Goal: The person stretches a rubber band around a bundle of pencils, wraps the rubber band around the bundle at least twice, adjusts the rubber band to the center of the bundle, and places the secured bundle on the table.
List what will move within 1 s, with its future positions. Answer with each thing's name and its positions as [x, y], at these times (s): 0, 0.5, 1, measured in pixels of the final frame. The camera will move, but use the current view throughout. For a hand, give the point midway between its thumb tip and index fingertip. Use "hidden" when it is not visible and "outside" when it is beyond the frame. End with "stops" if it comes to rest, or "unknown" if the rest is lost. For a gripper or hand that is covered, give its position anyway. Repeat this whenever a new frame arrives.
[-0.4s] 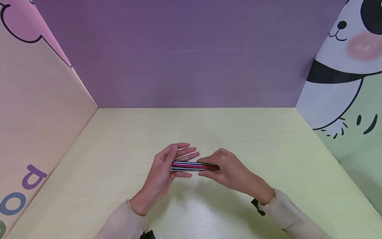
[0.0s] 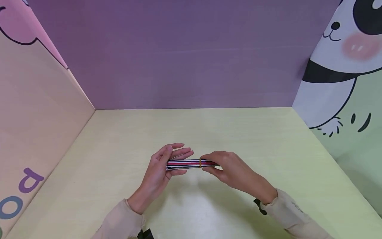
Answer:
bundle of striped pencils with rubber band: [192, 164] [205, 162] [208, 164]
left hand: [173, 145] [188, 159] [183, 165]
right hand: [197, 166] [210, 163] [218, 166]

